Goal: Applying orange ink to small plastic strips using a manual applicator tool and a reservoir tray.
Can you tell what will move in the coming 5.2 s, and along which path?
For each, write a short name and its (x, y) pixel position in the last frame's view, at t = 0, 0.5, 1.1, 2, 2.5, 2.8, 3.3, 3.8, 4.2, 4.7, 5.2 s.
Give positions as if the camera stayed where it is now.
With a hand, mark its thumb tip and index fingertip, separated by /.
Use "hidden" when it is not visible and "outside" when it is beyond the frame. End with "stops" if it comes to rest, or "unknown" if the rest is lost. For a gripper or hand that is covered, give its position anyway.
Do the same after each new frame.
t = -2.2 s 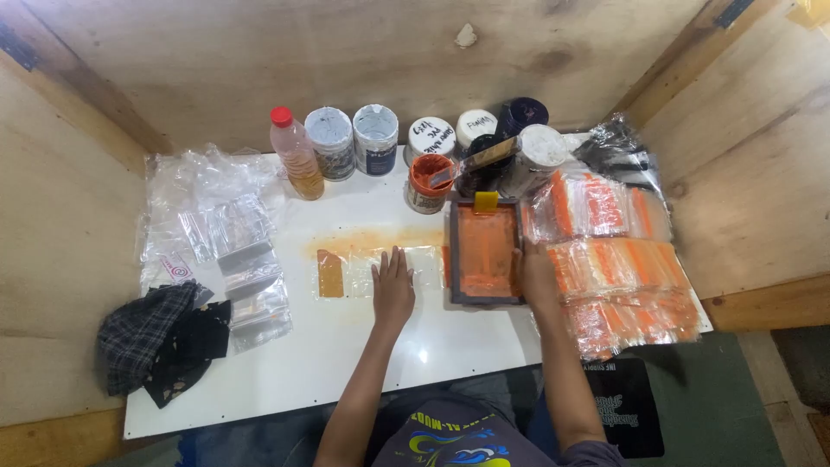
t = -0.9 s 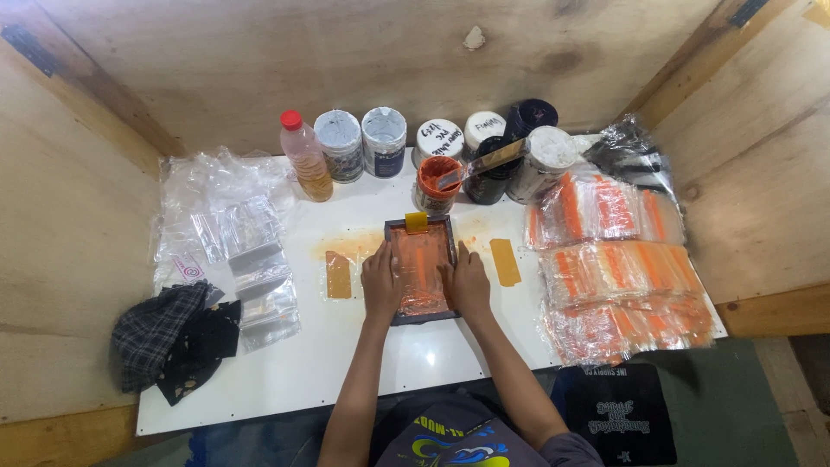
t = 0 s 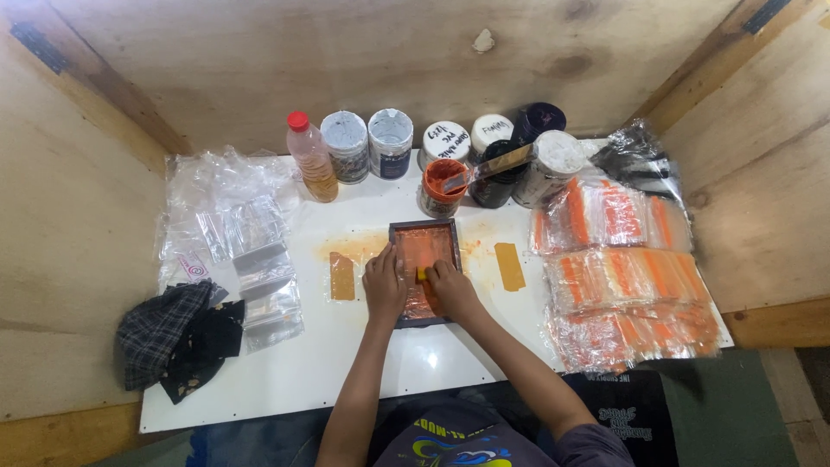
small yellow squeegee: (424, 274) (432, 259) (416, 258) (432, 234) (433, 293) (435, 262) (411, 238) (424, 303) (428, 237) (426, 261) (427, 271)
right hand: (432, 286)/(426, 273) (441, 277)/(432, 261) (423, 273)/(415, 261) (436, 237)/(432, 231) (438, 300)/(437, 294) (439, 268)/(436, 262) (424, 244)/(412, 237) (432, 309)/(425, 302) (434, 241)/(430, 239) (429, 269)/(425, 261) (437, 281)/(429, 270)

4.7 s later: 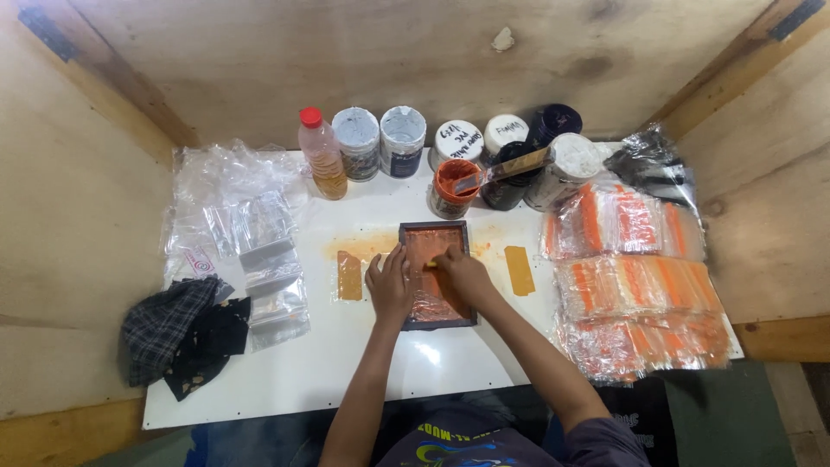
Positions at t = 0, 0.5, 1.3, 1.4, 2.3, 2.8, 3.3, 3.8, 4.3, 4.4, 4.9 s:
small yellow squeegee: (433, 263) (434, 274) (421, 284) (422, 295) (433, 254) (431, 237) (435, 285) (442, 241) (441, 277) (441, 292) (431, 243)
right hand: (436, 272)/(432, 264) (443, 284)/(435, 273) (431, 295)/(421, 284) (434, 309)/(426, 295) (442, 264)/(435, 252) (444, 248)/(431, 236) (443, 296)/(437, 284) (451, 250)/(444, 242) (447, 287)/(443, 276) (447, 299)/(443, 290) (439, 249)/(435, 243)

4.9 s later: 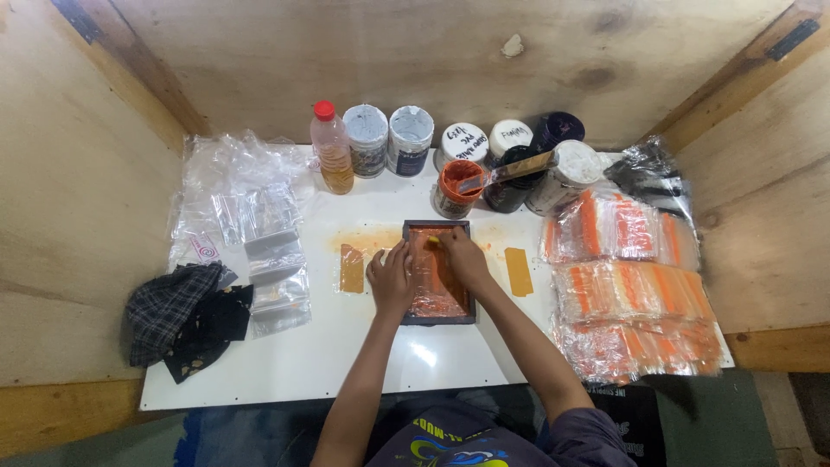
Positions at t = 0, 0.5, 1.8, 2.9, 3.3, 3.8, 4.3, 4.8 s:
small yellow squeegee: (433, 240) (429, 258) (424, 297) (434, 292) (432, 243) (425, 258) (436, 291) (438, 232)
right hand: (441, 245)/(438, 240) (429, 269)/(425, 261) (431, 301)/(426, 297) (437, 300)/(432, 290) (437, 249)/(431, 241) (434, 266)/(424, 259) (439, 298)/(437, 289) (444, 238)/(436, 230)

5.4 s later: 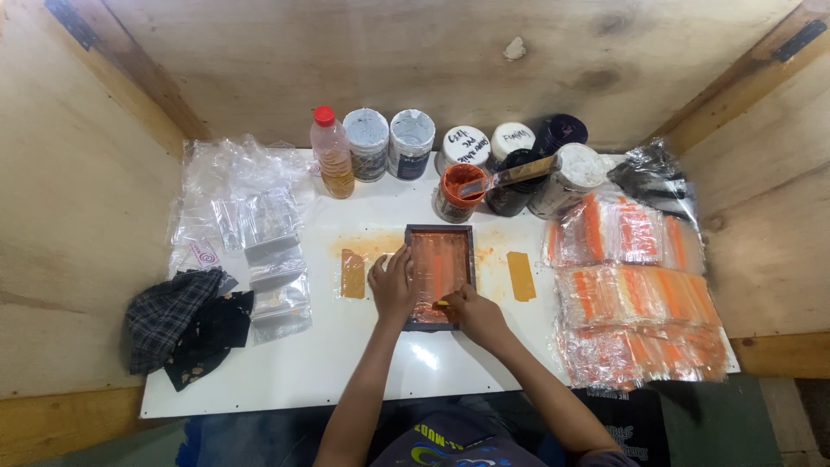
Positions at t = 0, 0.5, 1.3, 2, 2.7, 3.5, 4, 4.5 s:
small yellow squeegee: (442, 304) (427, 236) (432, 300) (420, 260) (442, 252) (436, 299) (447, 239) (448, 291)
right hand: (447, 312)/(444, 303) (433, 238)/(430, 233) (437, 305)/(434, 298) (424, 265)/(419, 258) (448, 258)/(443, 252) (439, 305)/(438, 297) (454, 243)/(447, 238) (452, 300)/(449, 291)

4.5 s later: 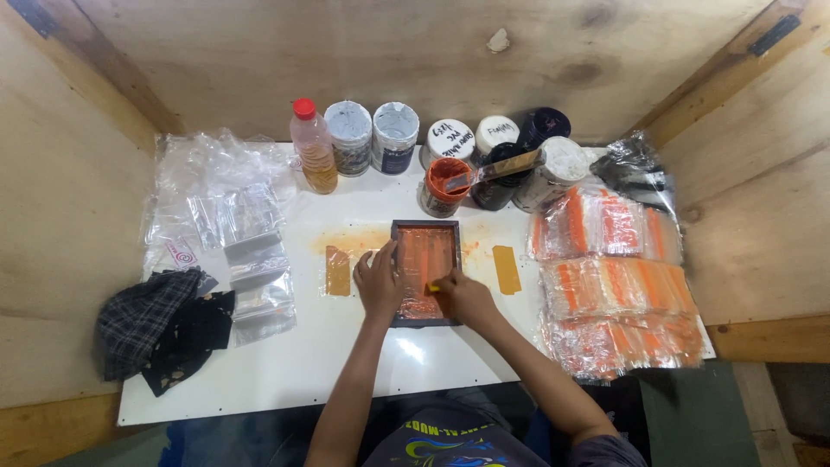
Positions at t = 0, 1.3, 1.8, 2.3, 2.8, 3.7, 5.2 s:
small yellow squeegee: (434, 287) (419, 299) (408, 230) (412, 286) (425, 239) (425, 296) (426, 235)
right hand: (438, 296)/(435, 286) (425, 303)/(420, 294) (415, 233)/(411, 228) (415, 294)/(412, 286) (426, 247)/(425, 239) (428, 303)/(426, 295) (424, 241)/(426, 232)

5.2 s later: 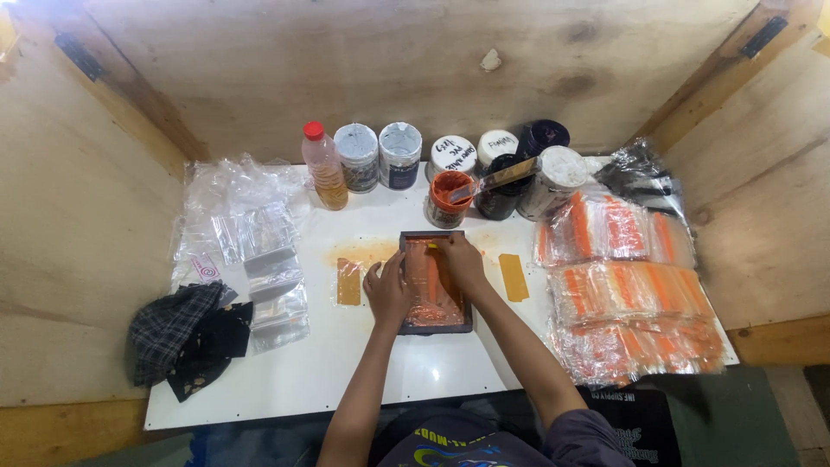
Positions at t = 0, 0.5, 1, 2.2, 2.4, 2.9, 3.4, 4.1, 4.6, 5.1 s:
small yellow squeegee: (433, 245) (425, 288) (426, 256) (421, 300) (420, 307) (437, 313) (455, 293) (433, 260) (433, 301) (430, 247)
right hand: (431, 251)/(432, 242) (427, 296)/(427, 287) (429, 261)/(429, 256) (423, 303)/(421, 298) (430, 309)/(419, 303) (444, 314)/(434, 312) (464, 289)/(453, 298) (442, 266)/(433, 258) (439, 309)/(434, 299) (430, 255)/(430, 247)

